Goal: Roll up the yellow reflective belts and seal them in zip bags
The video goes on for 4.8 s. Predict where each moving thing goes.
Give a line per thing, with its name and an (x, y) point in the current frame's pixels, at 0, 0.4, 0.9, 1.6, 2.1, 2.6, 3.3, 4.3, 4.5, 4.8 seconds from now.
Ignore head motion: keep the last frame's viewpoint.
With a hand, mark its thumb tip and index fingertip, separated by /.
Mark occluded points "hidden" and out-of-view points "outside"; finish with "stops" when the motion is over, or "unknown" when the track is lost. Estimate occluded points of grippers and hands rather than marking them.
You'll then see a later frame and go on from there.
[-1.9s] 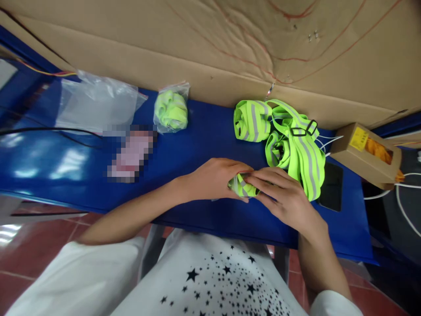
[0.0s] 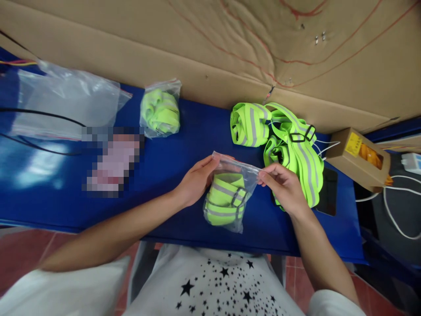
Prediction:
yellow reflective belt: (226, 199) (227, 204) (230, 209) (231, 213) (234, 221) (237, 227) (234, 224) (197, 119) stops
clear zip bag: (230, 191) (232, 195) (235, 200) (236, 204) (239, 213) (241, 220) (238, 219) (199, 117) stops
left hand: (224, 156)/(234, 161) (226, 160)/(236, 165) (233, 170)/(243, 169) (239, 185)/(247, 170) (243, 193)/(251, 178) (245, 205)/(255, 177) (242, 186)/(240, 191) (104, 112)/(106, 95) (77, 130)/(75, 121) (64, 126)/(75, 114)
right hand: (259, 173)/(260, 178) (257, 176)/(259, 181) (254, 180)/(257, 183) (254, 185)/(256, 188) (251, 189)/(253, 190) (249, 191)/(252, 194) (246, 194)/(252, 196) (250, 188)/(245, 184) (252, 185)/(247, 183) (254, 162)/(245, 147)

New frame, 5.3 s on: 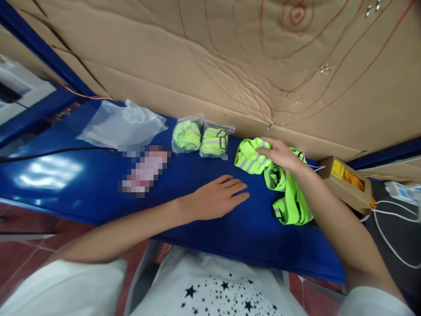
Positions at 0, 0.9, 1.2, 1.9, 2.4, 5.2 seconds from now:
yellow reflective belt: (253, 155) (244, 176) (230, 184) (219, 189) (237, 180) (217, 198)
left hand: (238, 200)/(248, 196) (223, 194)/(244, 184) (194, 210)/(218, 206) (164, 215)/(197, 212) (197, 213)/(209, 201) unknown
right hand: (257, 149)/(253, 145) (255, 157)/(251, 141) (234, 178)/(232, 161) (239, 174)/(236, 159) (215, 214)/(211, 200) (379, 213)/(374, 199)

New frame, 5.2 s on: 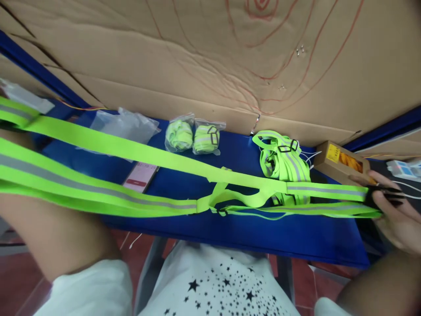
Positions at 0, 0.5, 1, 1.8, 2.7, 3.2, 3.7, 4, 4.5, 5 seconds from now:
yellow reflective belt: (214, 193) (218, 195) (226, 200) (220, 217) (243, 177) (243, 172) (245, 177) (248, 176) (247, 171) (251, 161)

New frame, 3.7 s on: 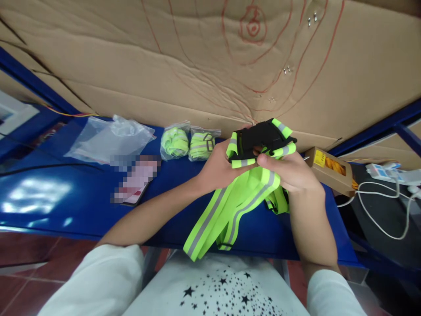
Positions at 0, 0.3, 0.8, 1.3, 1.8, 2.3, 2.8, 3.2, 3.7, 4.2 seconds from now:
yellow reflective belt: (242, 183) (245, 181) (244, 177) (247, 168) (247, 171) (238, 170) (233, 181) (243, 170) (241, 175) (251, 168)
left hand: (264, 165)/(254, 148) (260, 166)/(254, 153) (256, 165)/(253, 149) (267, 178)/(263, 150) (260, 169)/(258, 156) (258, 166)/(255, 147) (254, 171)/(258, 162) (257, 174)/(255, 167) (258, 176)/(257, 167) (266, 180)/(269, 174)
right hand: (259, 159)/(250, 143) (258, 148)/(250, 143) (255, 139)/(249, 135) (265, 134)/(257, 139) (267, 138)/(253, 142) (249, 149)/(249, 152) (249, 163)/(244, 145) (258, 141)/(259, 147) (257, 141)/(261, 128) (247, 151)/(253, 140)

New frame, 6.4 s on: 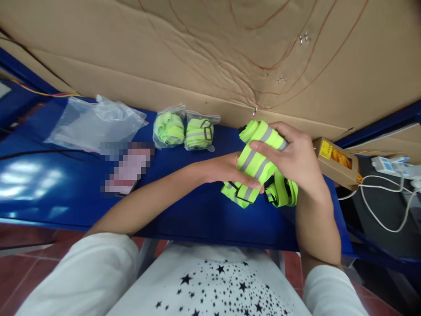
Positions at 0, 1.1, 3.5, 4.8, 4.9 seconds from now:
yellow reflective belt: (258, 158) (252, 148) (236, 146) (263, 181) (264, 180)
clear zip bag: hidden hidden hidden (205, 182) (215, 189)
left hand: (265, 190)/(266, 182) (261, 177)/(256, 169) (235, 124)/(228, 103) (234, 178)/(217, 184) (245, 179)/(231, 188)
right hand: (250, 143)/(257, 136) (241, 155)/(244, 126) unknown

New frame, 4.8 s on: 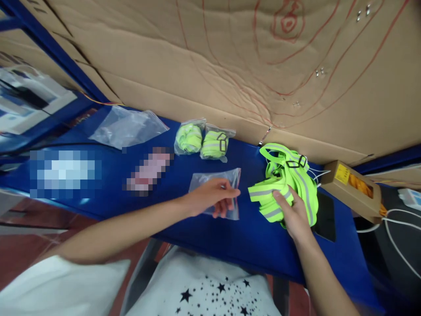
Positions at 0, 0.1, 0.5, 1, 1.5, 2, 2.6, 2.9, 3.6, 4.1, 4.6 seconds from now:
yellow reflective belt: (272, 198) (273, 197) (267, 204) (275, 196) (270, 199) (276, 197) (265, 198) (262, 198) (265, 193) (263, 202) (262, 205)
clear zip bag: (216, 191) (224, 200) (228, 196) (228, 194) (229, 194) (234, 200) (226, 192) stops
left hand: (243, 191)/(227, 196) (255, 194)/(239, 201) (256, 214)/(252, 213) (250, 218)/(259, 183) (253, 217)/(261, 181) (260, 222)/(268, 189) (260, 221)/(263, 181) (260, 227)/(266, 182) (258, 210)/(261, 178) (256, 213)/(268, 189) (252, 226)/(272, 197)
right hand: (272, 191)/(272, 184) (269, 193)/(273, 185) (283, 193)/(272, 189) (284, 185)/(272, 181) (269, 195)/(272, 187) (278, 187)/(279, 182) (258, 201)/(263, 186) (263, 193)/(264, 183) (263, 196)/(273, 179) (263, 195)/(268, 192) (262, 200)/(263, 187)

